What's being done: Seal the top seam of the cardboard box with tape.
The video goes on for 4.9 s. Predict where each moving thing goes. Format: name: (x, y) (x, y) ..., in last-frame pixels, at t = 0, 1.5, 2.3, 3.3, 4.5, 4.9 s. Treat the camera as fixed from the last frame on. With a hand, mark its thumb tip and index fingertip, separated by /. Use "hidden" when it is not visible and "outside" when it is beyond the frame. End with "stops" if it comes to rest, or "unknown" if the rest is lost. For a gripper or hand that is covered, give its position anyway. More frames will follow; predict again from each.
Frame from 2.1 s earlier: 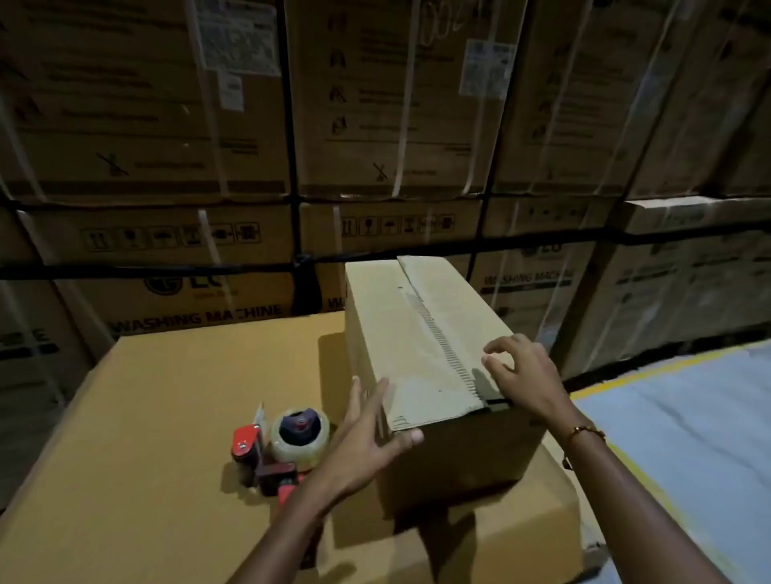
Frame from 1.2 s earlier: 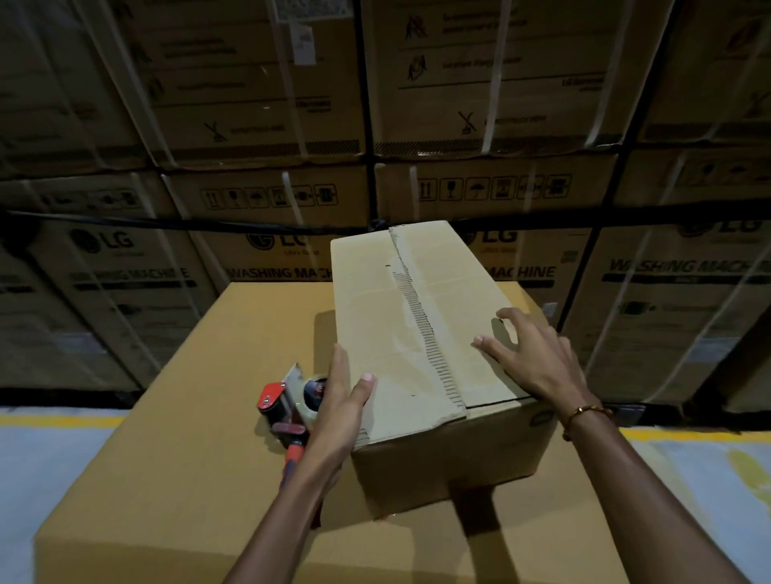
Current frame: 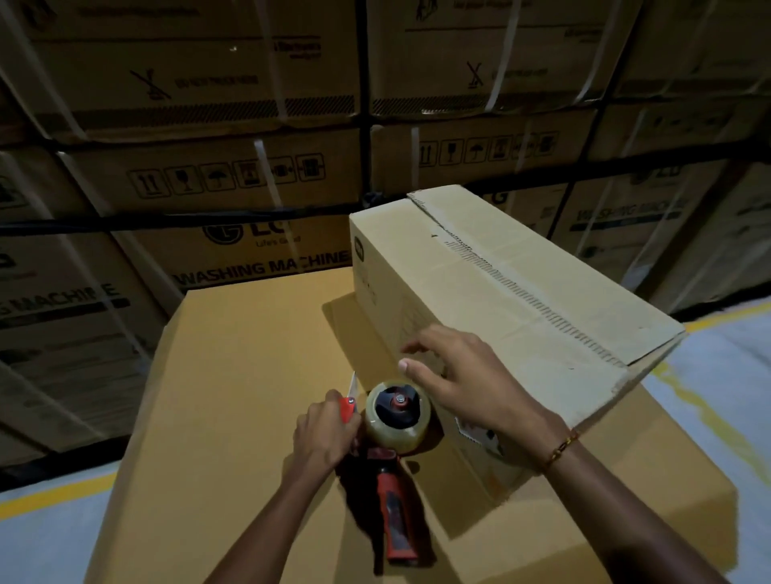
small cardboard box: (500, 325) (520, 317) (567, 322) (495, 326) (513, 325) (514, 330)
red and black tape dispenser with tape roll: (385, 448) (581, 216) (555, 196) (491, 212) (465, 208) (469, 209)
left hand: (354, 407)/(340, 404) (423, 260)/(414, 260) (438, 308)/(410, 290) (361, 249)/(356, 233) (380, 280)/(362, 290) (356, 274)/(349, 291)
right hand: (401, 358)/(401, 349) (561, 246)/(565, 255) (546, 228)/(539, 236) (492, 242)/(488, 252) (465, 233)/(462, 245) (469, 232)/(464, 244)

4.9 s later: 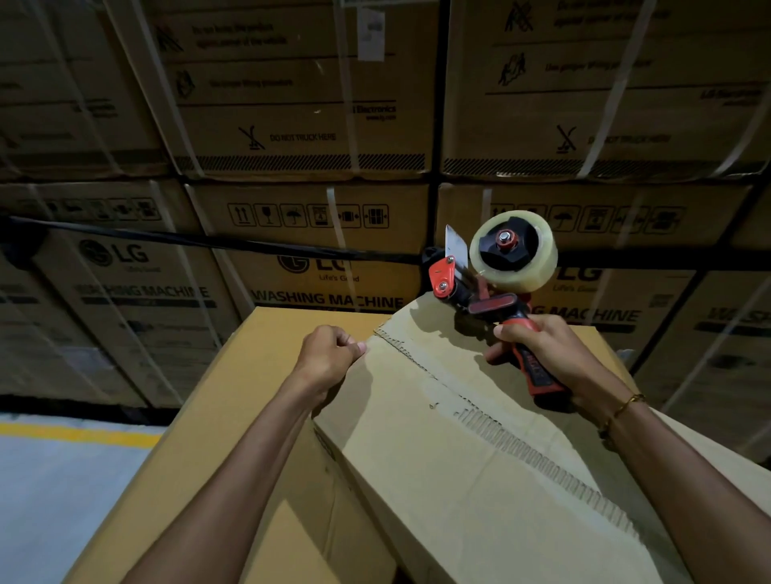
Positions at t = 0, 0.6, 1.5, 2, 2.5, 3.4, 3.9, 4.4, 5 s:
red and black tape dispenser with tape roll: (500, 297) (481, 306) (507, 284) (503, 274) (499, 276) (484, 278) (471, 289) (462, 333) (468, 348)
left hand: (363, 340)/(352, 356) (362, 324)/(361, 327) (392, 308)/(403, 306) (398, 258)/(420, 263) (379, 264)/(416, 331) (419, 312)/(421, 336) (388, 308)/(395, 317) (372, 305)/(370, 334) (370, 317)/(374, 320)
right hand: (494, 325)/(490, 335) (483, 338)/(479, 353) (505, 325)/(513, 342) (512, 316)/(515, 330) (510, 319)/(516, 334) (497, 335)/(512, 347) (490, 347)/(505, 353) (494, 388)/(516, 396) (496, 402)/(515, 409)

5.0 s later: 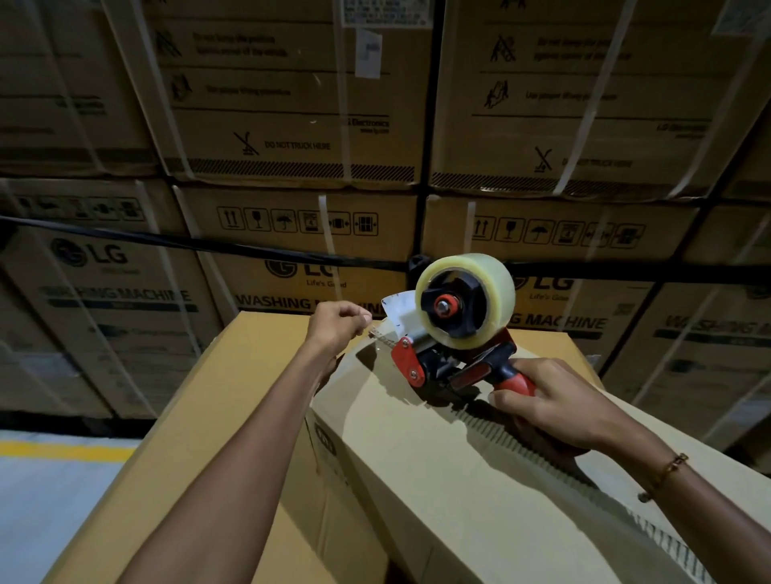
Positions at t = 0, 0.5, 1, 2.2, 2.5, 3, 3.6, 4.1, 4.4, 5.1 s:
small cardboard box: (512, 464) (512, 464) (512, 464) (529, 477) (556, 501) (586, 507) (602, 522) (669, 568) (662, 579) (595, 561)
red and black tape dispenser with tape roll: (461, 346) (459, 344) (455, 343) (444, 347) (447, 354) (508, 387) (507, 377) (567, 419) (582, 415) (569, 420)
left hand: (365, 319)/(369, 322) (369, 319)/(374, 318) (364, 318)/(367, 327) (359, 344)/(366, 355) (362, 347)/(363, 356) (383, 331)/(369, 321) (416, 390)/(404, 351) (427, 391)/(409, 346) (447, 400)/(414, 347) (470, 417)/(447, 376)
right hand: (488, 395)/(505, 401) (483, 391)/(501, 397) (481, 392)/(496, 396) (479, 392)/(498, 394) (491, 397)/(513, 393) (547, 445)/(569, 447) (551, 433)/(572, 435) (633, 481)/(653, 479) (639, 485)/(649, 485) (628, 493)/(648, 493)

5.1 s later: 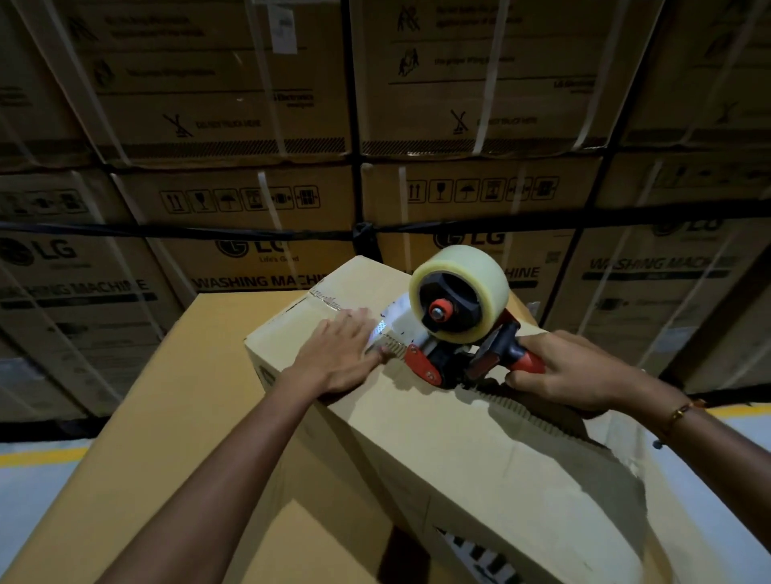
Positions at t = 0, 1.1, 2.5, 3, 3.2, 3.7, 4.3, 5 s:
small cardboard box: (446, 409) (452, 425) (387, 385) (404, 390) (410, 393) (419, 391) (418, 398) (412, 388)
red and black tape dispenser with tape roll: (460, 331) (546, 375) (476, 343) (537, 369) (542, 372) (549, 371) (588, 408) (558, 409)
left hand: (389, 344)/(375, 317) (412, 368)/(412, 338) (392, 360)/(398, 367) (452, 394)/(446, 403) (477, 410)/(468, 413) (518, 445)/(492, 373) (525, 459)/(491, 409) (487, 437)/(467, 389)
right hand: (504, 379)/(518, 377) (601, 434)/(624, 431) (525, 386)/(539, 379) (596, 431)/(614, 421) (596, 436)/(617, 432) (604, 416)/(633, 412) (653, 465)/(666, 452) (600, 473)/(604, 458)

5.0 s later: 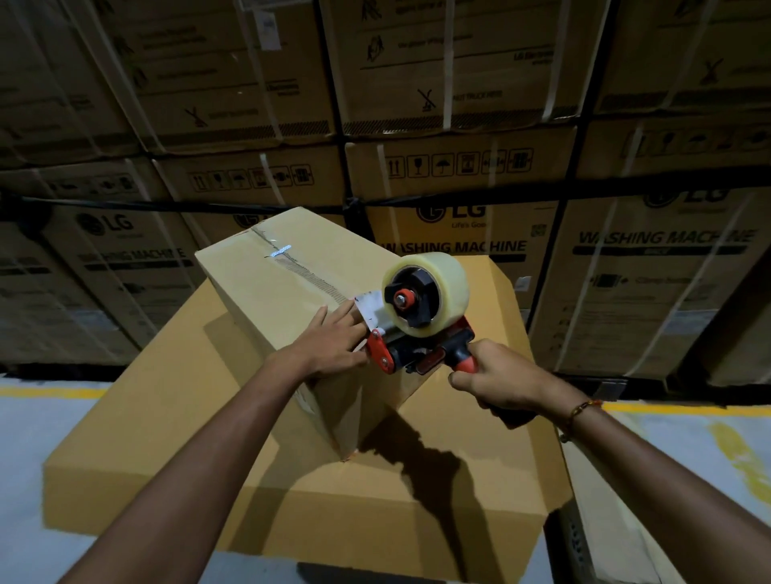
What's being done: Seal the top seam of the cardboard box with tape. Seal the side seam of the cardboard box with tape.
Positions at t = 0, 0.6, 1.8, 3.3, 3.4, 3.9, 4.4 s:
small cardboard box: (325, 313) (312, 306) (296, 302) (293, 314) (295, 309) (316, 306) (322, 313)
red and black tape dispenser with tape roll: (425, 329) (413, 320) (449, 351) (432, 325) stops
left hand: (374, 351)/(381, 322) (346, 270)/(350, 263) (333, 332)/(318, 288) (276, 252)/(273, 249) (272, 245)/(271, 246) (258, 220)/(243, 211) (248, 215)/(244, 210)
right hand: (447, 377)/(458, 368) (447, 366)/(463, 356) (438, 373)/(437, 378) (282, 268)/(285, 246) (276, 260)/(281, 238) (259, 243)/(280, 223) (259, 242)/(278, 223)

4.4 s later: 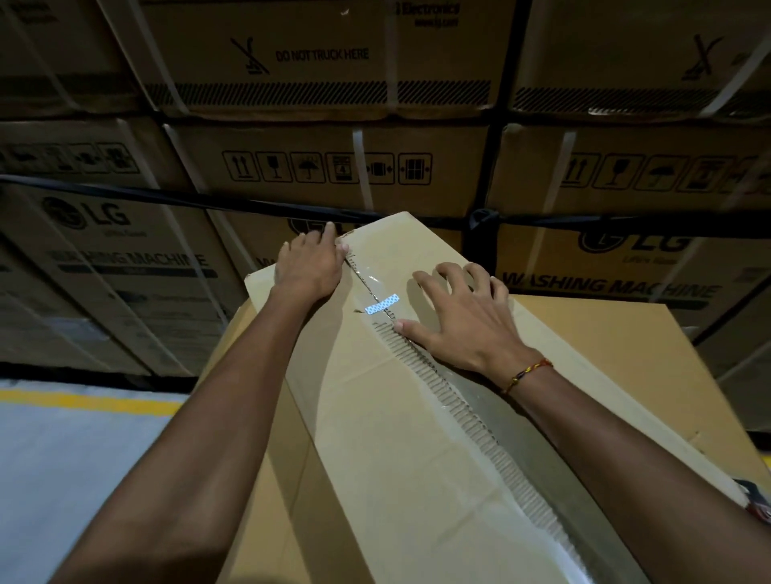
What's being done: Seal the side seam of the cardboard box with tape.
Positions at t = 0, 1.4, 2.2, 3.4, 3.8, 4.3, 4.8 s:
small cardboard box: (464, 415) (489, 421) (483, 397) (493, 424) stops
red and black tape dispenser with tape roll: (757, 503) (757, 503) (708, 550) outside outside (511, 360) (515, 357)
left hand: (343, 243)/(329, 228) (457, 456)/(404, 389) (660, 456)/(628, 392) outside (652, 510)/(655, 469) (357, 428)/(392, 379) (402, 380)/(436, 419)
right hand: (397, 320)/(415, 275) (632, 520)/(632, 435) (761, 545)/(742, 565) outside outside (507, 470)/(526, 465) (510, 470)/(539, 477)

